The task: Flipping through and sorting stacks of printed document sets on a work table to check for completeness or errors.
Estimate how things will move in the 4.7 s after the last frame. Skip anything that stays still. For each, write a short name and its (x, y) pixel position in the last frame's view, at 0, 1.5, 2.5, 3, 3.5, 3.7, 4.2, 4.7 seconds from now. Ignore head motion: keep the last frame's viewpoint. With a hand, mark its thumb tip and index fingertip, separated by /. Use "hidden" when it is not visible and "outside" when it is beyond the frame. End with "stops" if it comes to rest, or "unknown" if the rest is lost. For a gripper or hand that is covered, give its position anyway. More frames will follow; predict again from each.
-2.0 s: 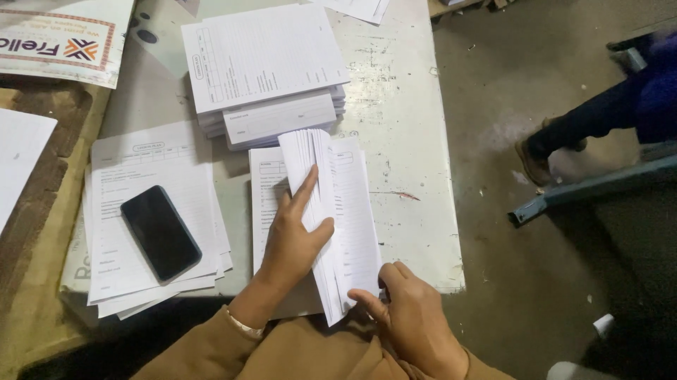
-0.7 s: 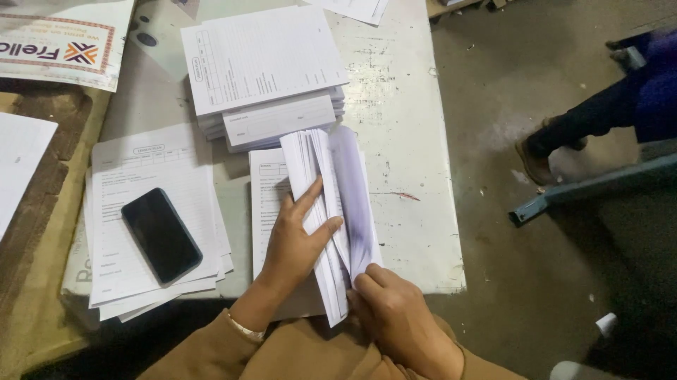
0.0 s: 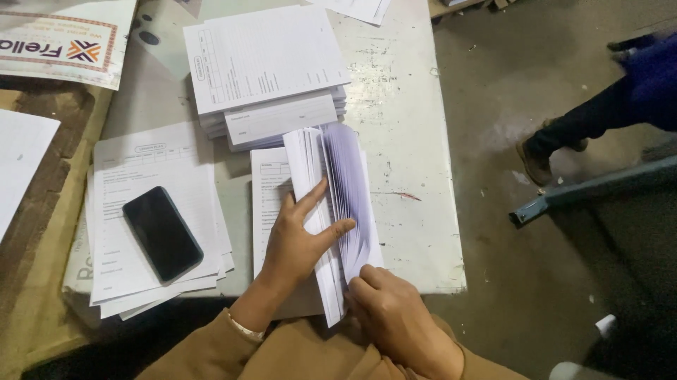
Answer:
set of printed lesson plan forms: (332, 217) (329, 221) (332, 219) (336, 220) (331, 217) (331, 218) (323, 222) (309, 240)
left hand: (352, 223)/(325, 177) (341, 221)/(329, 185) (339, 222)/(321, 180) (326, 221)/(332, 183) (349, 225)/(322, 182) (347, 224)/(321, 184) (328, 218)/(306, 162) (255, 215)/(212, 175)
right hand: (362, 295)/(370, 306) (357, 287)/(377, 300) (352, 288)/(371, 301) (354, 290)/(376, 305) (352, 300)/(369, 308) (352, 293)/(368, 306) (363, 274)/(365, 255) (349, 265)/(348, 230)

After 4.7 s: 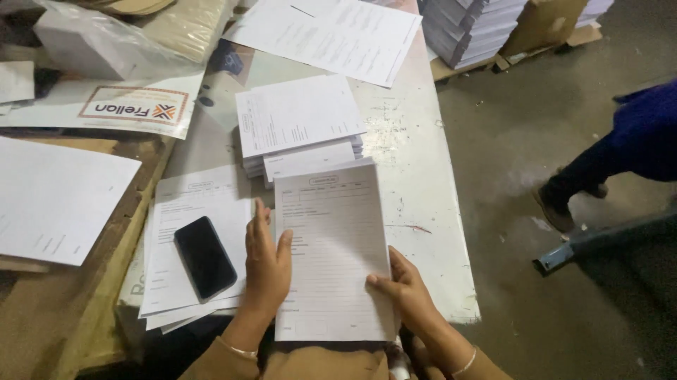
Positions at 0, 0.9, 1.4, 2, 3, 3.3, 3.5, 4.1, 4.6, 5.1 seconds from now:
set of printed lesson plan forms: (332, 253) (356, 221) (343, 209) (348, 221) (421, 178) stops
stack of printed lesson plan forms: hidden (337, 309) (337, 309) (337, 309) (337, 309) (337, 309) (337, 309) (343, 242) stops
left hand: (288, 234)/(256, 200) (314, 244)/(302, 215) (309, 248)/(293, 223) (322, 257)/(316, 238) (349, 248)/(345, 232) (365, 237)/(362, 224) (360, 232)/(359, 222) (355, 234)/(356, 225) (353, 229)/(355, 223) (357, 223)/(354, 218)
right hand: (366, 281)/(365, 252) (373, 247)/(380, 233) (368, 255)/(383, 230) (391, 269)/(393, 256) (462, 207)/(475, 200) (410, 283)/(418, 288) (398, 307)/(408, 318) (393, 303)/(409, 317) (376, 305)/(398, 313) (381, 308)/(401, 318)

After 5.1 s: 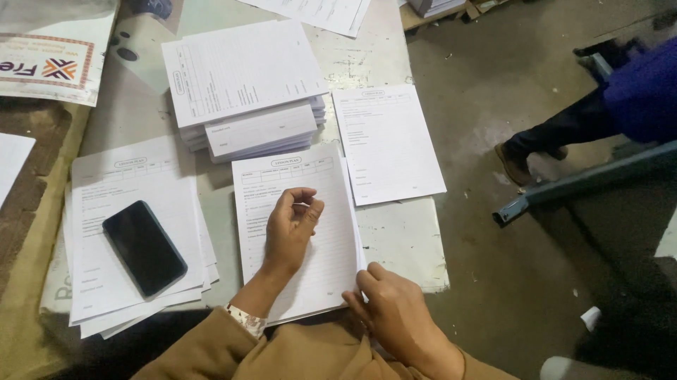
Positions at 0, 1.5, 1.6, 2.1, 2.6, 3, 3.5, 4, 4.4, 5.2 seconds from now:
left hand: (319, 203)/(316, 196) (316, 204)/(313, 199) (317, 204)/(314, 197) (335, 228)/(296, 172) (331, 226)/(294, 170) (326, 225)/(271, 164) (328, 225)/(301, 204) (325, 221)/(301, 205) (316, 220)/(276, 173) (326, 222)/(304, 209)
right hand: (349, 291)/(371, 301) (345, 292)/(368, 296) (344, 294)/(369, 299) (346, 299)/(359, 310) (350, 301)/(361, 312) (345, 295)/(364, 308) (350, 302)/(355, 315) (343, 301)/(356, 314) (351, 299)/(361, 315) (348, 301)/(354, 314)

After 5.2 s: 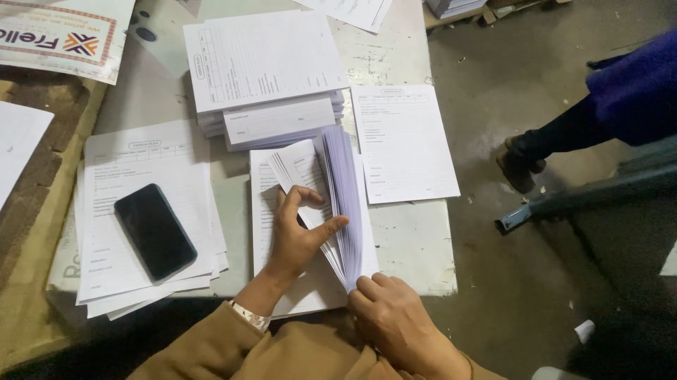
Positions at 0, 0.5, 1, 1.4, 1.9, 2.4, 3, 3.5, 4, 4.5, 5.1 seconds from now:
left hand: (344, 218)/(321, 204) (341, 218)/(322, 204) (340, 216)/(322, 204) (342, 217)/(321, 204) (340, 216)/(321, 205) (316, 214)/(319, 182) (344, 219)/(321, 215) (340, 218)/(323, 212) (336, 215)/(328, 213) (346, 226)/(322, 214) (344, 222)/(323, 215)

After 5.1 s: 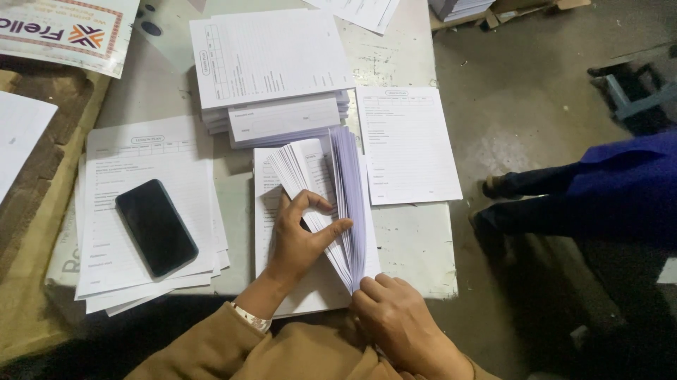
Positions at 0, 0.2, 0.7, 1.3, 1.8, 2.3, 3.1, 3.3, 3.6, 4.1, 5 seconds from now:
left hand: (349, 222)/(328, 214) (348, 223)/(327, 214) (322, 218)/(309, 170) (351, 229)/(322, 175) (348, 227)/(321, 176) (333, 222)/(310, 171) (350, 230)/(323, 179) (349, 229)/(324, 178) (348, 228)/(323, 180) (326, 221)/(339, 186) (347, 229)/(323, 183)
right hand: (357, 303)/(368, 315) (357, 302)/(368, 314) (351, 311)/(385, 302) (361, 300)/(366, 313) (356, 295)/(367, 311) (360, 295)/(375, 311) (362, 302)/(368, 314) (356, 303)/(365, 315) (358, 297)/(370, 313) (357, 293)/(379, 300) (354, 296)/(370, 310)

